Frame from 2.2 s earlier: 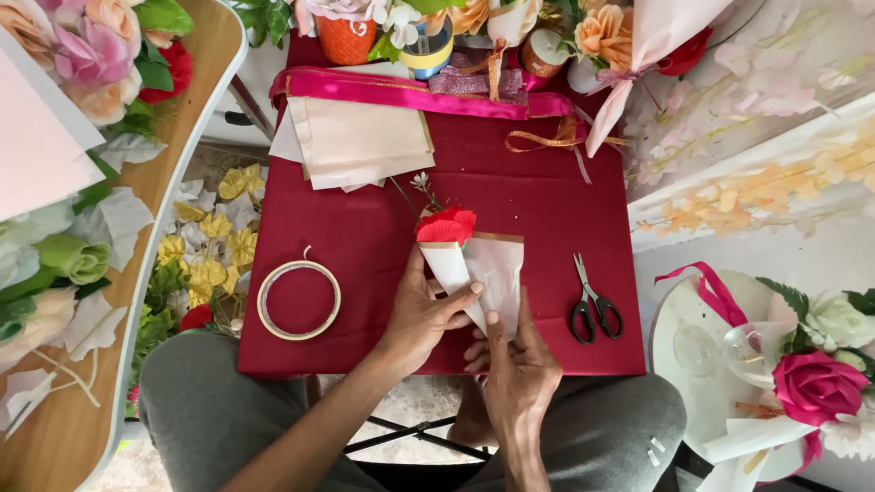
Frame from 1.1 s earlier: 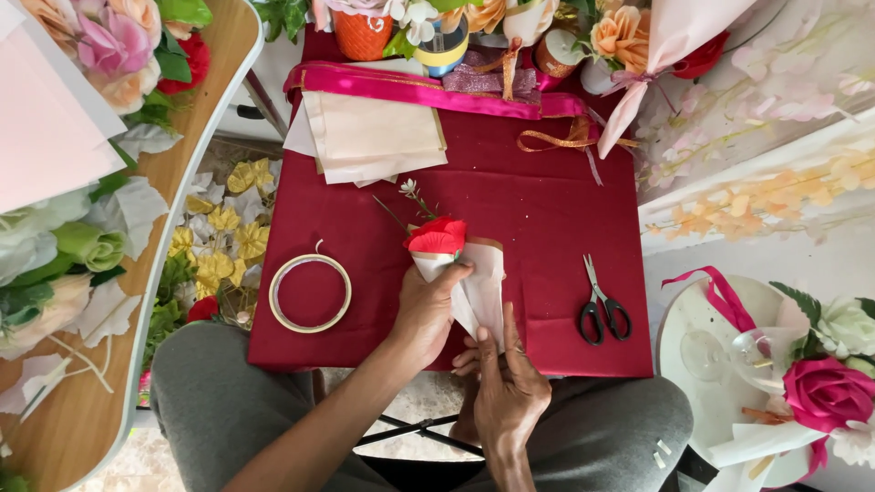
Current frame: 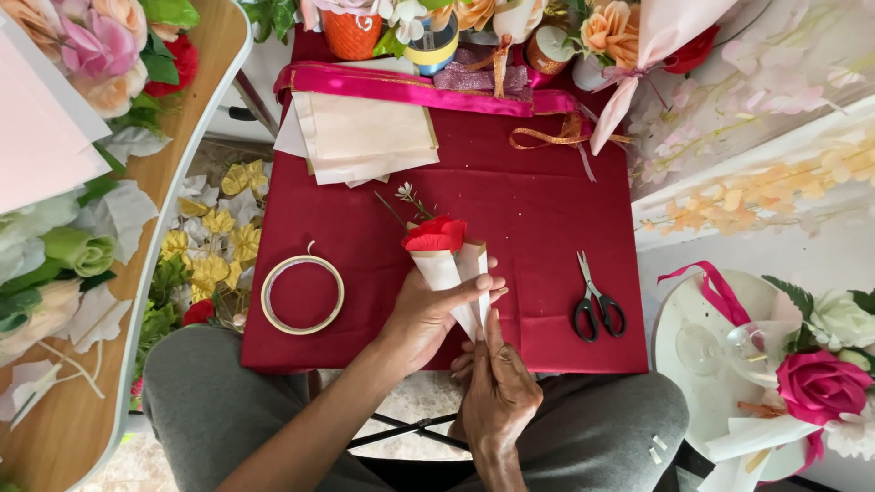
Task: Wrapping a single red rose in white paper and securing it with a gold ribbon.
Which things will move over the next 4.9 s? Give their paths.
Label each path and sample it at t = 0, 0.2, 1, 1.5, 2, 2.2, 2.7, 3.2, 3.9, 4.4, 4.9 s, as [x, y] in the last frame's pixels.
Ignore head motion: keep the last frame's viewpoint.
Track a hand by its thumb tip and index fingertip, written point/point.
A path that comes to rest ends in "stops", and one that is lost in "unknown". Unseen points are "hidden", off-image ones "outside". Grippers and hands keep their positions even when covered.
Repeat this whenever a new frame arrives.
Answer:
red rose bouquet in white paper: [443, 264] [444, 267] [445, 264] [438, 264] [440, 267] [440, 268] [433, 268] stops
left hand: [491, 286]/[484, 259] [486, 275]/[483, 250] [493, 284]/[485, 253] [477, 269]/[479, 261] [483, 272]/[483, 260] [482, 272]/[484, 266] [471, 266]/[471, 254] [459, 261]/[465, 251] [454, 259]/[461, 251] [458, 264]/[464, 256] [455, 257]/[465, 256]
right hand: [475, 340]/[496, 315] [475, 341]/[496, 317] [472, 339]/[495, 315] [463, 344]/[482, 319] [480, 324]/[482, 318] [480, 322]/[478, 322] [479, 324]/[476, 326] [471, 338]/[471, 324] [473, 350]/[464, 339] [466, 338]/[469, 326] [460, 340]/[476, 318]

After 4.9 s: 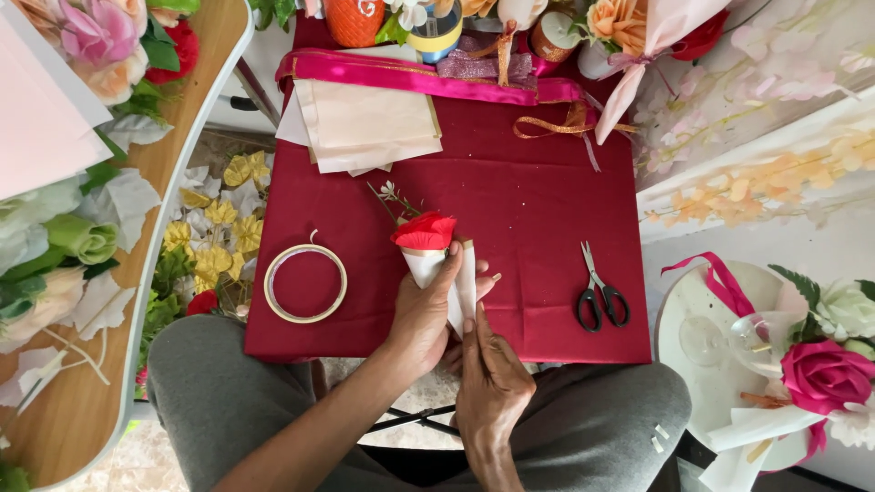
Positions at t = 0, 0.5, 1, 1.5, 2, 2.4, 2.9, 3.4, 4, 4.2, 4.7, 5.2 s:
red rose bouquet in white paper: [431, 260] [431, 258] [437, 257] [439, 257] [435, 255] [431, 253] [466, 290] [510, 321] [506, 334] [501, 329] [499, 329] [525, 312]
left hand: [457, 246]/[467, 245] [452, 238]/[465, 250] [425, 228]/[474, 249] [473, 274]/[454, 272] [477, 278]/[465, 256] [462, 263]/[460, 246] [506, 308]/[492, 308] [545, 418]/[502, 269] [540, 392]/[524, 364] [531, 377]/[508, 352] [526, 369]/[510, 351] [545, 439]/[432, 309]
right hand: [463, 330]/[478, 307] [464, 337]/[469, 315] [454, 341]/[457, 321] [446, 344]/[453, 319] [444, 350]/[457, 321] [468, 352]/[476, 318] [479, 373]/[470, 376] [516, 393]/[503, 410] [518, 399]/[504, 403] [517, 403]/[503, 404] [517, 399]/[504, 398] [525, 398]/[507, 399]

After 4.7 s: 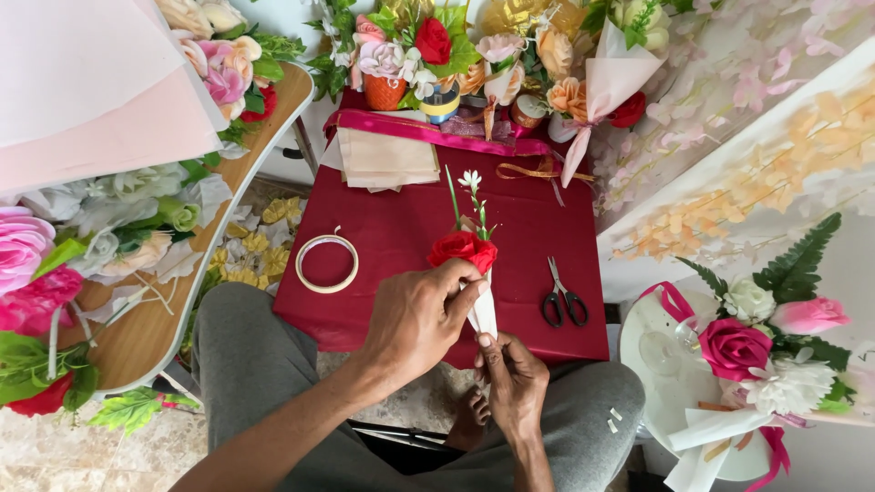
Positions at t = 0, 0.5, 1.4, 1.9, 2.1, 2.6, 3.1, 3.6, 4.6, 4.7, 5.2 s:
red rose bouquet in white paper: [469, 273] [491, 274] [492, 270] [487, 267] [490, 268] [489, 266] [483, 264] [482, 259] [499, 265] stops
left hand: [482, 283]/[473, 277] [487, 313]/[419, 230] [493, 320]/[506, 325] [492, 314]/[478, 348] [489, 314]/[487, 341] [484, 310]/[496, 309] [477, 304]/[483, 317] [476, 302]/[484, 296] [477, 306]/[484, 312] [478, 308]/[487, 310] [475, 319]/[487, 313]
right hand: [484, 341]/[475, 345] [490, 341]/[477, 345] [490, 337]/[477, 351] [486, 334]/[475, 339] [486, 332]/[473, 336] [479, 327]/[467, 327] [470, 321]/[456, 327] [487, 309]/[490, 291] [488, 308]/[489, 296] stops

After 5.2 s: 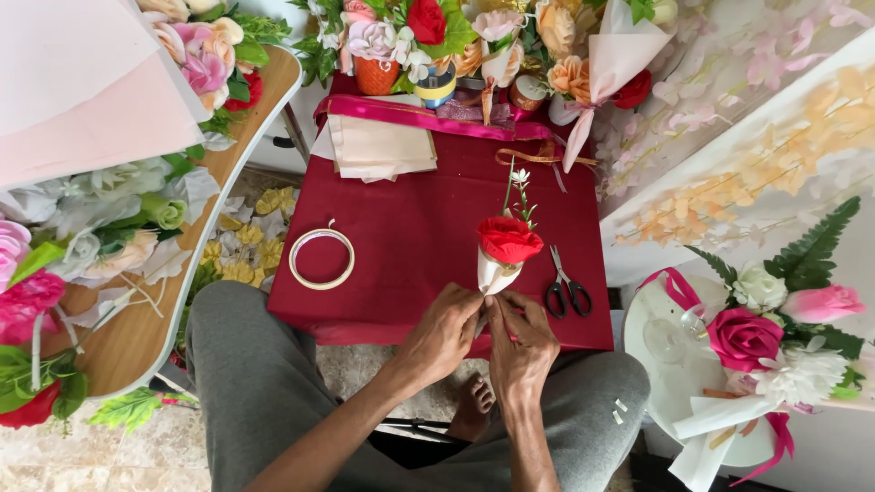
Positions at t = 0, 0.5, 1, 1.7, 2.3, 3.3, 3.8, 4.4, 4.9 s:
left hand: [477, 313]/[489, 307] [474, 313]/[481, 320] [474, 310]/[486, 307] [475, 309]/[477, 322] [475, 309]/[478, 318] [476, 305]/[481, 317] [481, 299]/[485, 283] [478, 295]/[483, 284] [484, 296]/[490, 294]
right hand: [490, 302]/[491, 293] [490, 302]/[489, 293] [483, 304]/[485, 292] [484, 297]/[487, 287] [483, 293]/[479, 286] stops

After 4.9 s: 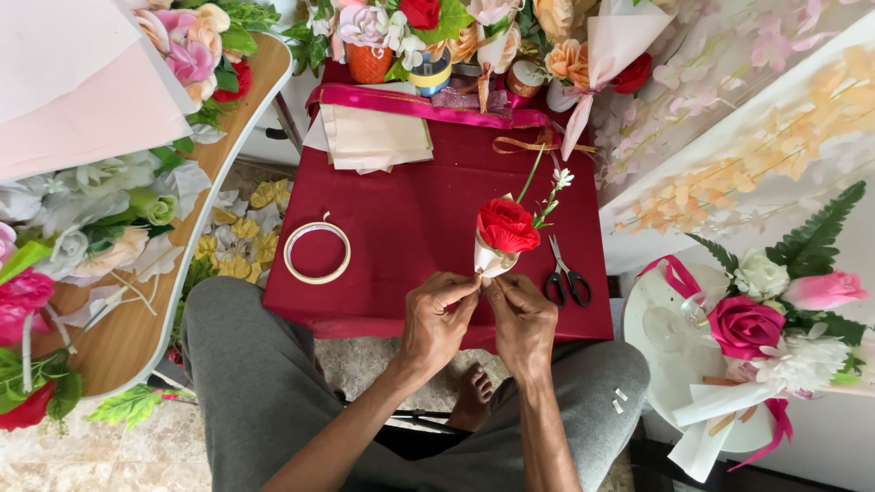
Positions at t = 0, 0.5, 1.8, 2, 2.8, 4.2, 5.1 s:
red rose bouquet in white paper: [500, 246] [495, 245] [479, 249] [481, 246] [475, 248] [483, 259] [470, 280]
left hand: [481, 287]/[487, 285] [480, 289]/[487, 284] [481, 300]/[480, 283] [477, 297]/[476, 280] [468, 298]/[476, 285] [520, 292]/[484, 240] [488, 326]/[512, 284]
right hand: [482, 281]/[479, 274] [483, 283]/[479, 273] [480, 287]/[482, 277] [475, 289]/[473, 280] [471, 292]/[470, 282] [480, 305]/[485, 300] [493, 322]/[493, 319]

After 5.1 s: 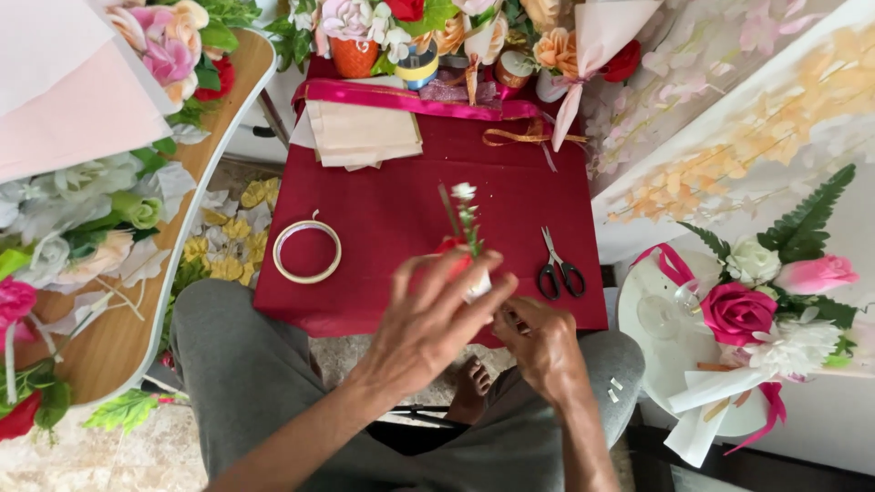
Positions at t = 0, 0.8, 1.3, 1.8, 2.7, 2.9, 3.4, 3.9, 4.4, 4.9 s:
red rose bouquet in white paper: [465, 273] [451, 295] [447, 296] [447, 303] [439, 309] [436, 307] [438, 312] [432, 325] [430, 330] [432, 343]
left hand: [484, 319]/[506, 277] [481, 322]/[475, 319] [481, 318]/[476, 323] [494, 328]/[479, 336] [476, 326]/[455, 328] [474, 322]/[453, 320] [478, 301]/[472, 302] [474, 319]/[465, 321] [472, 318]/[463, 321] [482, 336]/[463, 342]
right hand: [489, 316]/[489, 312] [493, 332]/[491, 317] [488, 327]/[487, 312] [496, 331]/[487, 316] [485, 333]/[479, 328] [478, 330]/[483, 324] [474, 310]/[484, 314] [482, 342]/[494, 344] [477, 335]/[483, 330] [490, 337]/[488, 329]

